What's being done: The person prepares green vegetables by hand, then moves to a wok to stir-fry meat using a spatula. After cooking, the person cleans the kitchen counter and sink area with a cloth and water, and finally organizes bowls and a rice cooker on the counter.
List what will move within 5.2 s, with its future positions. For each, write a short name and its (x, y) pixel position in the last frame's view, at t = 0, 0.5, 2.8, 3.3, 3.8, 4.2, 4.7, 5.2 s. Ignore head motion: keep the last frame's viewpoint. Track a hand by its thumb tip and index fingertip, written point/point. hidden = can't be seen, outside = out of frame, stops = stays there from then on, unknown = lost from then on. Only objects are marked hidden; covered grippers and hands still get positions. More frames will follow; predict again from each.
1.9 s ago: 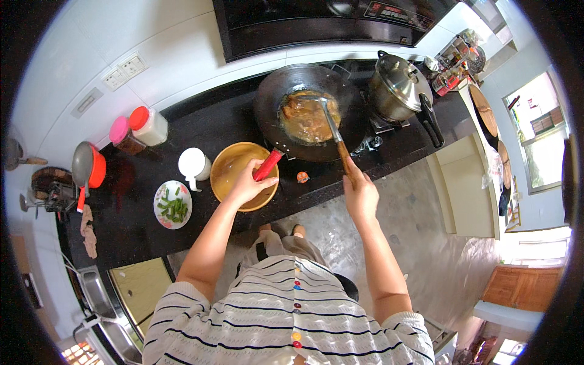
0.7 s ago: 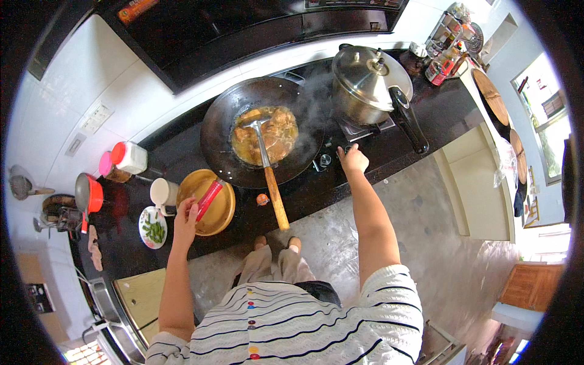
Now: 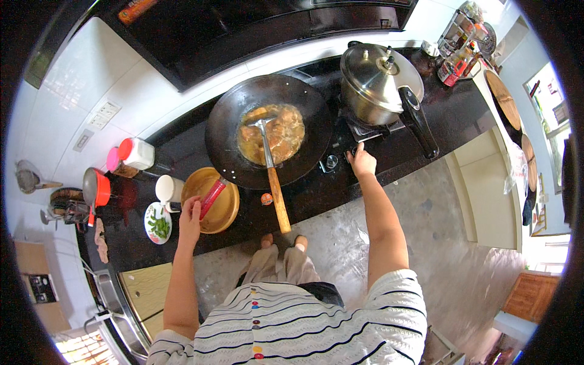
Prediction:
black wok with red handle: (269, 131) (270, 131) (213, 185) (212, 195) (210, 199) (218, 191) stops
left hand: (196, 202)/(199, 198) (196, 203)/(198, 196) (215, 199)/(212, 194) (206, 201)/(209, 200) (205, 205)/(207, 202) (210, 203)/(210, 199) stops
right hand: (348, 152)/(360, 149) (351, 156)/(361, 149) (373, 141)/(385, 135) (369, 139)/(382, 126) (372, 140)/(381, 122) (370, 141)/(382, 124) (368, 141)/(380, 132) (367, 141)/(380, 132)

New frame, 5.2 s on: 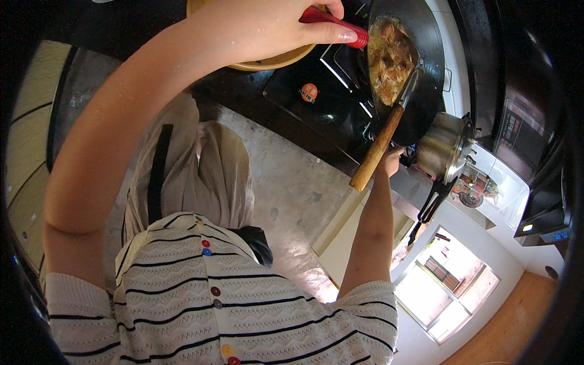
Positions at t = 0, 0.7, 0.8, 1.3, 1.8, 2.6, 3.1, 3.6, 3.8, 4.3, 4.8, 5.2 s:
metal spatula with wooden handle: (396, 115) (396, 115) (396, 115) (396, 115) (438, 141) (431, 142) (436, 126) (428, 175) (441, 175) (429, 153) (436, 133) (424, 146)
black wok with red handle: (402, 64) (406, 66) (406, 66) (410, 62) (415, 65) (413, 59) stops
left hand: (352, 38)/(330, 18) (337, 39)/(336, 19) (337, 39)/(337, 19) (331, 41)/(312, 21) (313, 62)/(325, 32) (303, 50)/(327, 20) (304, 49)/(326, 16) (305, 47)/(325, 15) (306, 49)/(323, 16) (305, 48)/(322, 14) stops
right hand: (384, 143)/(396, 150) (384, 142)/(394, 150) (384, 142)/(394, 150) (394, 149)/(393, 149) (398, 182)/(422, 167) (383, 188)/(406, 171) (382, 172)/(405, 155) (373, 225)/(395, 205) (382, 223)/(405, 202) (371, 200)/(394, 183) (378, 169)/(385, 155) (360, 195)/(370, 177)

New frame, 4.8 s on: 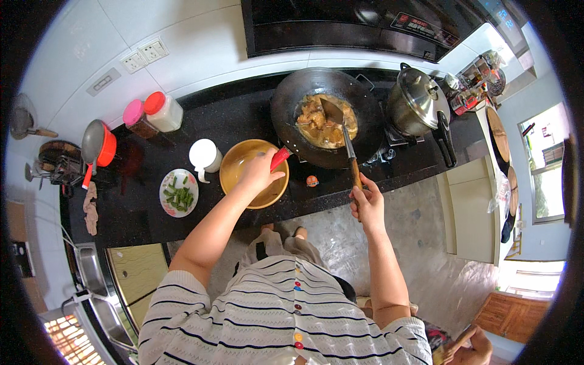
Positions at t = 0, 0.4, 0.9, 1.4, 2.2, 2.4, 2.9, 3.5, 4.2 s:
metal spatula with wooden handle: (349, 151) (348, 165) (342, 173) (349, 158) (349, 143) (344, 150) (344, 157) (337, 146) (344, 152)
left hand: (283, 175)/(273, 153) (282, 176)/(274, 154) (284, 176)/(275, 155) (283, 176)/(275, 156) (287, 174)/(277, 153) (285, 173)/(276, 154) (283, 162)/(272, 160) (248, 154)/(251, 156) (153, 248)/(145, 242)
right hand: (355, 189)/(359, 175) (356, 208)/(360, 194) (350, 215)/(355, 199) (359, 198)/(359, 178) (355, 178)/(358, 159) (354, 188)/(357, 169) (353, 194)/(356, 175) (341, 181)/(345, 160) (203, 227)/(194, 210)

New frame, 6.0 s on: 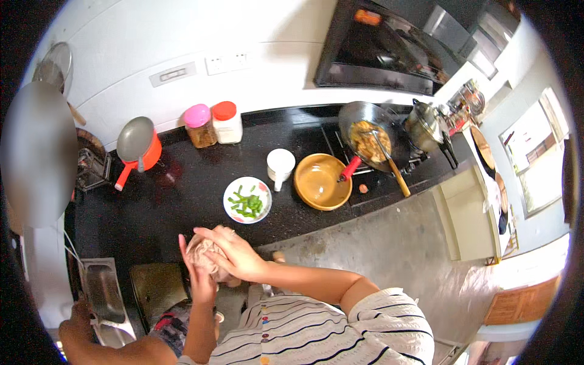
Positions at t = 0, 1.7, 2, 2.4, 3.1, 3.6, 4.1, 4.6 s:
pale pink cloth: (208, 255) (341, 172) (351, 171) (344, 178) (349, 171) (343, 173) (336, 181) (347, 173)
left hand: (200, 267)/(189, 236) (346, 158)/(345, 162) (344, 158)/(348, 169) (348, 170)/(338, 169) (340, 170)/(335, 155) (344, 166)/(331, 166) (336, 173)/(324, 166) (348, 176)/(339, 164)
right hand: (213, 253)/(202, 232) (346, 159)/(342, 171) (349, 171)/(357, 173) (358, 170)/(343, 175) (354, 175)/(365, 162) (345, 166)/(340, 176) (349, 176)/(344, 180) (347, 175)/(356, 174)

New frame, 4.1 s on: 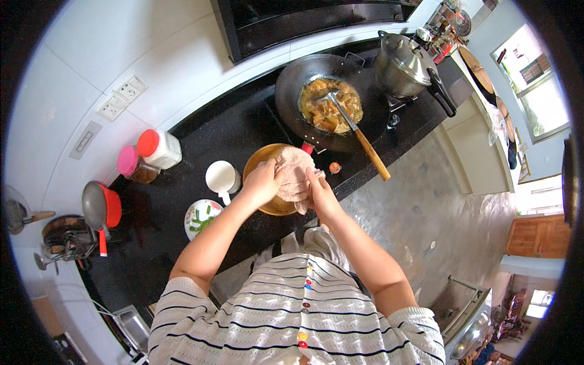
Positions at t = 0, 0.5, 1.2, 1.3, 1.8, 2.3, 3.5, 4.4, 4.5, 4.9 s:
pale pink cloth: (295, 175) (304, 164) (306, 163) (301, 169) (284, 188) (286, 180) (292, 195) (265, 155) (259, 151) (233, 121)
left hand: (288, 172)/(274, 163) (301, 175)/(287, 162) (300, 168)/(290, 152) (299, 177)/(281, 149) (270, 188)/(254, 171) (292, 173)/(277, 166) (289, 184)/(280, 175) (262, 163)/(252, 143) (257, 156)/(248, 140) (233, 114)/(217, 105)
right hand: (306, 171)/(304, 171) (302, 170)/(316, 162) (310, 162)/(310, 161) (313, 170)/(307, 161) (319, 184)/(319, 185) (292, 177)/(305, 165) (300, 198)/(303, 195) (263, 161)/(271, 140) (260, 166)/(266, 139) (349, 164)/(358, 140)

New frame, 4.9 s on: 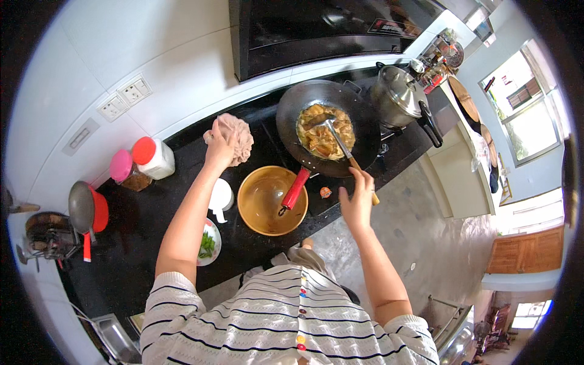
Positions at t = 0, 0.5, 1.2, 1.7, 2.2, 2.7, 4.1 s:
metal spatula with wooden handle: (349, 156) (348, 156) (364, 174) (363, 171) (375, 178) (370, 153) (357, 152)
left hand: (234, 133)/(218, 122) (269, 178)/(267, 157) (301, 189)/(292, 179) (301, 191)/(293, 179) (299, 192)/(294, 180) (297, 192)/(292, 181) (293, 190)/(289, 180)
right hand: (342, 190)/(352, 168) (360, 186)/(364, 163) (382, 206)/(380, 189) (379, 202)/(378, 185) (393, 208)/(393, 191) (383, 184)/(385, 170) (367, 186)/(368, 170)

